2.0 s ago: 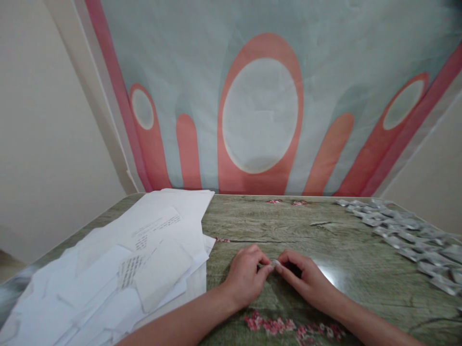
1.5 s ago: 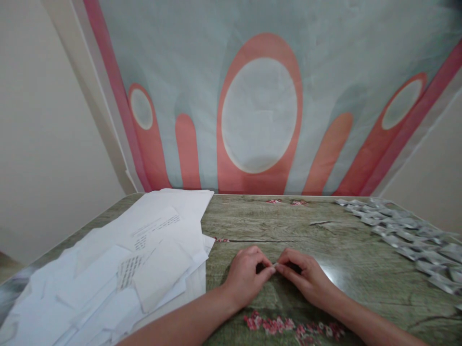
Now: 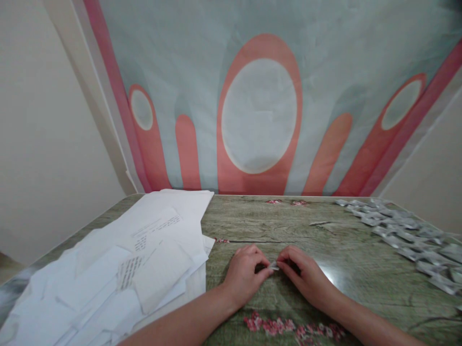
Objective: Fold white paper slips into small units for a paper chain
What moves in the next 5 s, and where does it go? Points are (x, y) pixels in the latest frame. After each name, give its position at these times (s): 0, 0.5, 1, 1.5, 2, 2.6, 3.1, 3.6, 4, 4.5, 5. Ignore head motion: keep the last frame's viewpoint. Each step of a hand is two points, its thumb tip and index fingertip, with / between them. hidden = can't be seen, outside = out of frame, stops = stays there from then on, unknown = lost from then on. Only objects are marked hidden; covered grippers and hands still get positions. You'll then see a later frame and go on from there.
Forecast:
small folded white paper unit: (274, 266) (273, 270) (273, 269) (272, 263) (272, 260) (273, 253) (273, 257) (270, 262) (271, 258) outside outside
left hand: (274, 272)/(273, 269) (272, 271)/(273, 269) (271, 268)/(272, 269) (269, 262)/(269, 264) (267, 256)/(267, 259) (264, 247)/(265, 252) (267, 258)/(267, 259) (265, 261)/(265, 263) (264, 252)/(264, 259) stops
right hand: (280, 263)/(280, 268) (278, 266)/(277, 271) (277, 267)/(276, 271) (281, 261)/(281, 266) (281, 260)/(281, 265) (288, 255)/(289, 264) (284, 258)/(282, 263) (279, 262)/(278, 268) (282, 256)/(278, 260) outside outside

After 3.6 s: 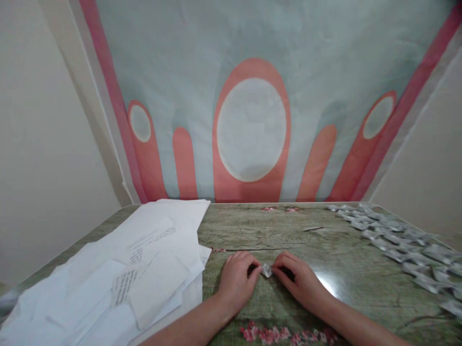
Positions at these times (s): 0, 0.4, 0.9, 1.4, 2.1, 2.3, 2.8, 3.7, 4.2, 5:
small folded white paper unit: (266, 270) (267, 266) (452, 256) outside outside hidden hidden hidden hidden hidden
white paper slip: hidden hidden hidden hidden hidden hidden hidden (160, 298) (165, 301) (258, 299)
left hand: (261, 269)/(262, 271) (261, 260)/(261, 267) (260, 258)/(259, 267) (262, 260)/(261, 269) (262, 259)/(261, 268) (262, 262)/(262, 270) (204, 298)/(208, 275) (173, 299)/(176, 282) (167, 291)/(172, 294) (256, 272)/(260, 282)
right hand: (276, 270)/(275, 276) (277, 264)/(275, 267) outside/(446, 262) outside outside outside unknown

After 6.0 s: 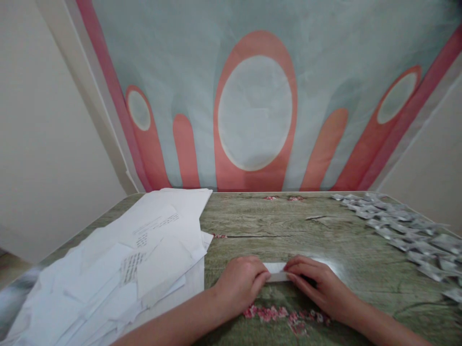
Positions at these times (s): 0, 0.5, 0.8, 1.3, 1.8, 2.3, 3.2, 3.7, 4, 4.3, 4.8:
white paper slip: (275, 272) (275, 269) (270, 269) (270, 269) (269, 269) (269, 269) (266, 258) stops
left hand: (270, 275)/(269, 283) (272, 276)/(275, 267) (299, 332)/(284, 281) (282, 309)/(282, 279) (283, 310)/(282, 280) (281, 310)/(282, 279) (287, 310)/(278, 267) (284, 311)/(276, 267) (285, 311)/(276, 266) (287, 310)/(276, 266) (287, 306)/(276, 265)
right hand: (291, 278)/(284, 282) (286, 265)/(285, 273) (286, 263)/(285, 272) (290, 267)/(283, 262) (288, 270)/(278, 261) (288, 267)/(280, 258) (282, 252)/(277, 253) (282, 249)/(281, 256) (282, 252)/(280, 256) (282, 255)/(281, 255) (281, 256)/(281, 255)

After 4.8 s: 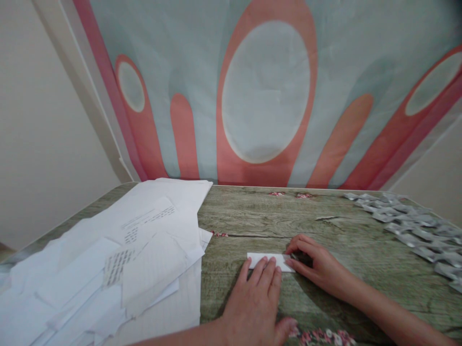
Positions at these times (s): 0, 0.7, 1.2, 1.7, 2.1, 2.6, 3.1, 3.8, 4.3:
right hand: (289, 261)/(288, 259) (289, 260)/(289, 259) (289, 275)/(276, 269) (289, 273)/(276, 270) (289, 273)/(276, 269) (287, 276)/(274, 268) (281, 291)/(269, 269) (302, 284)/(291, 275) (291, 275)/(284, 260)

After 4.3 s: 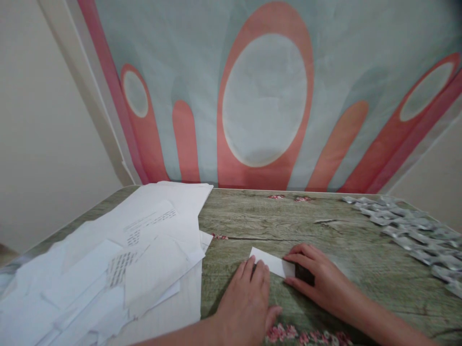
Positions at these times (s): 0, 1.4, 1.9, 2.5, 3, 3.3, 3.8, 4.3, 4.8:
white paper slip: (273, 263) (277, 262) (284, 266) (282, 276) (281, 274) (282, 275) (276, 266) (274, 262) (270, 260)
left hand: (283, 310)/(269, 270) (269, 281)/(272, 271) (265, 280)/(273, 259) (266, 280)/(274, 280) (258, 275)/(265, 275) (259, 274)/(265, 274) (274, 287)/(273, 283) (265, 263)/(262, 278) (265, 266)/(267, 253)
right hand: (290, 278)/(283, 262) (292, 278)/(294, 270) (294, 278)/(294, 276) (286, 295)/(278, 287) (299, 315)/(278, 282) (303, 282)/(280, 275) (295, 279)/(284, 280) (288, 265)/(290, 274) (283, 261)/(287, 269)

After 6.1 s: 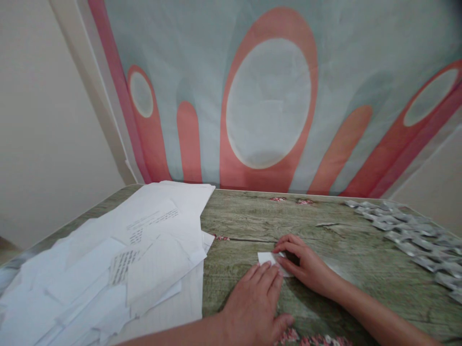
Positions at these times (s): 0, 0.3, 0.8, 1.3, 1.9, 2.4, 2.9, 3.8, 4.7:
right hand: (279, 257)/(274, 256) (279, 257)/(275, 256) (280, 257)/(274, 256) (280, 257)/(272, 255) (280, 260)/(270, 257) (279, 257)/(271, 252) (279, 256)/(271, 250) (281, 268)/(268, 268) (288, 279)/(279, 278)

